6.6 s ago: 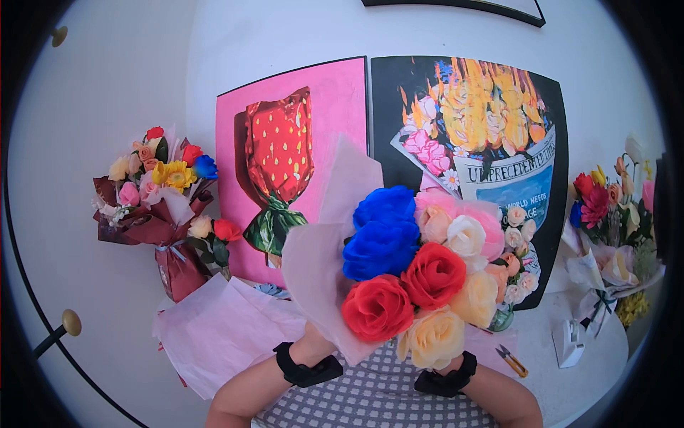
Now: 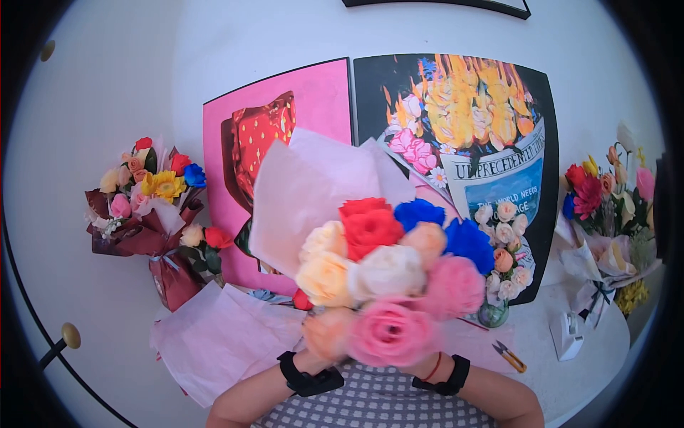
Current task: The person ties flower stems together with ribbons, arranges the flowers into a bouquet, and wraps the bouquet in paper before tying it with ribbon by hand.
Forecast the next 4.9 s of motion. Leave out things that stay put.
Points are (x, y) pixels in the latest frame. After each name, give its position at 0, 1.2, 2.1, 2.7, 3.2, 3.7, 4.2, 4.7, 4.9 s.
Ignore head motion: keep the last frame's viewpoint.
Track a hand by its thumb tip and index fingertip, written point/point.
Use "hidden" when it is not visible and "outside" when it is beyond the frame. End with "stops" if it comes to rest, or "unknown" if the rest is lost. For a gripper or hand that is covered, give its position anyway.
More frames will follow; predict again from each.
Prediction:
rose bouquet in pale pink paper: (379, 267) (377, 246) (377, 245) (386, 270) (385, 298) (345, 342) (360, 339) (401, 315) (400, 307)
left hand: (353, 331)/(352, 315) (390, 332)/(394, 315) (373, 310)/(373, 286) (360, 326)/(370, 314) (285, 264)/(303, 248) (267, 270)/(277, 248) (290, 245)/(300, 245) (288, 263)/(301, 227) (299, 266)/(302, 267)
right hand: (368, 337)/(373, 304) (383, 323)/(388, 297) (369, 328)/(367, 299) (414, 327)/(390, 311) (422, 331)/(399, 300) (413, 353)/(380, 321) (411, 357)/(387, 329) (415, 346)/(393, 321) (424, 344)/(405, 320)

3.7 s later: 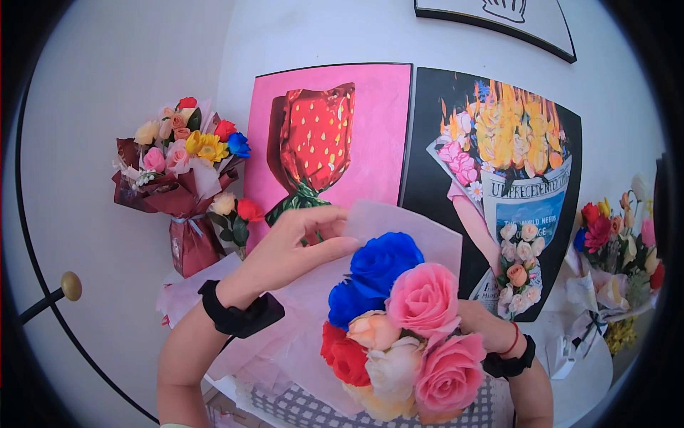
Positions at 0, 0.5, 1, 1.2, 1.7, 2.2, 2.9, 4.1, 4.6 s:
rose bouquet in pale pink paper: (398, 321) (397, 325) (438, 305) (444, 296) (457, 288) (460, 240) (436, 242) (461, 248) (466, 273)
left hand: (349, 243)/(355, 224) (382, 222)/(386, 223) (364, 240)/(377, 209) (368, 245)/(366, 247) (369, 297)/(351, 306) (386, 281)/(385, 275) (425, 288)/(423, 276) (425, 310)/(434, 299) (414, 297)/(422, 282)
right hand: (444, 341)/(423, 308) (440, 346)/(423, 318) (446, 335)/(431, 310) (452, 335)/(438, 312) (453, 317)/(441, 296) (449, 312)/(447, 285) (425, 309)/(422, 288) (442, 320)/(431, 303) unknown

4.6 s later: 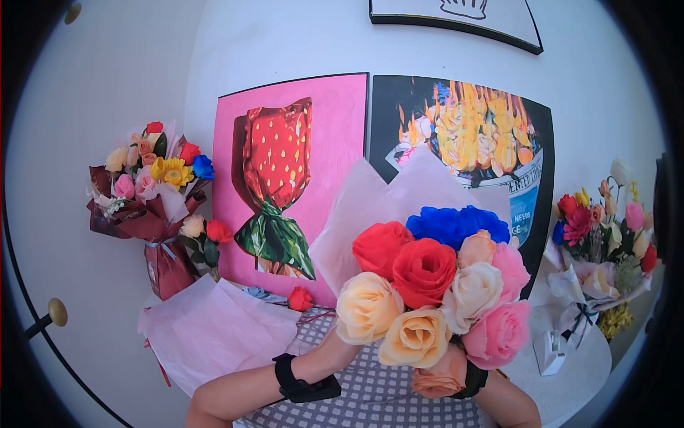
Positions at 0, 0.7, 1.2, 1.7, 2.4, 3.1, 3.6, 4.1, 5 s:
rose bouquet in pale pink paper: (427, 284) (418, 296) (421, 287) (424, 284) (426, 278) (393, 268) (424, 273) (423, 277) (432, 264)
left hand: (373, 311)/(381, 296) (325, 311)/(354, 299) (355, 320)/(370, 304) (364, 317)/(377, 307) (388, 333)/(401, 322) (396, 334)/(401, 313) (409, 338)/(416, 332) (409, 342)/(414, 328) (411, 329)/(409, 308)

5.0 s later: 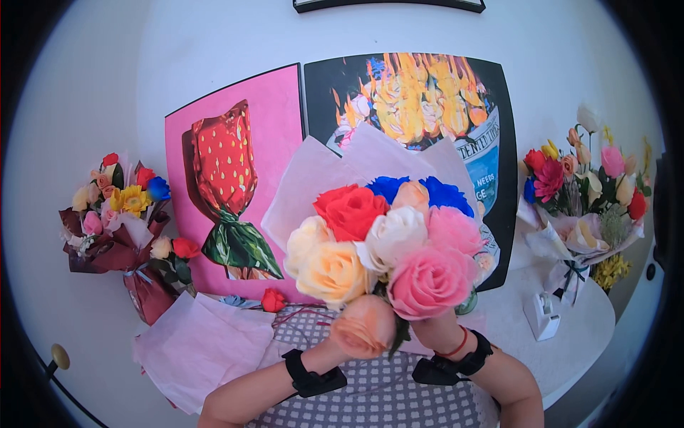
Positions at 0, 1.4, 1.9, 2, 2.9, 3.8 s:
rose bouquet in pale pink paper: (383, 246) (318, 229) (325, 223) (327, 224) (357, 255) (366, 254)
left hand: (374, 316)/(371, 295) (362, 285)/(364, 274) (362, 280)/(369, 274) (363, 279)/(367, 274) (332, 298)/(351, 293) (340, 296)/(341, 283)
right hand: (398, 302)/(391, 279) (369, 308)/(365, 279) (373, 303)/(366, 290) (377, 301)/(373, 284) (390, 306)/(385, 273) (446, 240)/(436, 228)

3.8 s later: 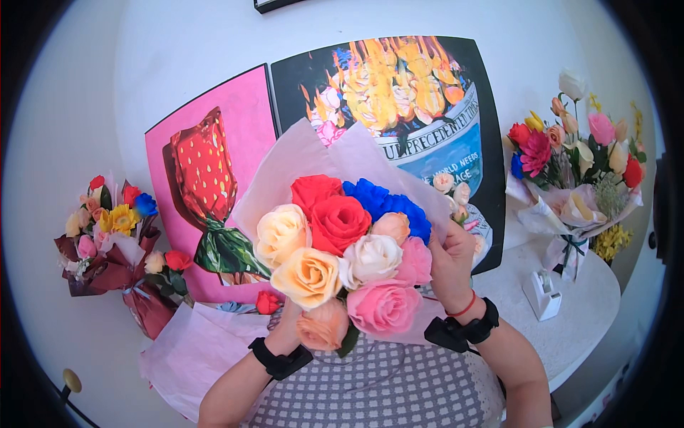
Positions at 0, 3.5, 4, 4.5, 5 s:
rose bouquet in pale pink paper: (344, 248) (304, 222) (290, 235) (314, 233) (288, 227)
left hand: (325, 293)/(326, 279) (322, 275)/(320, 277) (332, 281)/(348, 278) (351, 285)/(369, 289) (332, 264)/(347, 267)
right hand: (423, 227)/(412, 216) (440, 197)/(432, 181) (359, 281)/(356, 262) (363, 283)/(366, 248) (355, 295)/(358, 287)

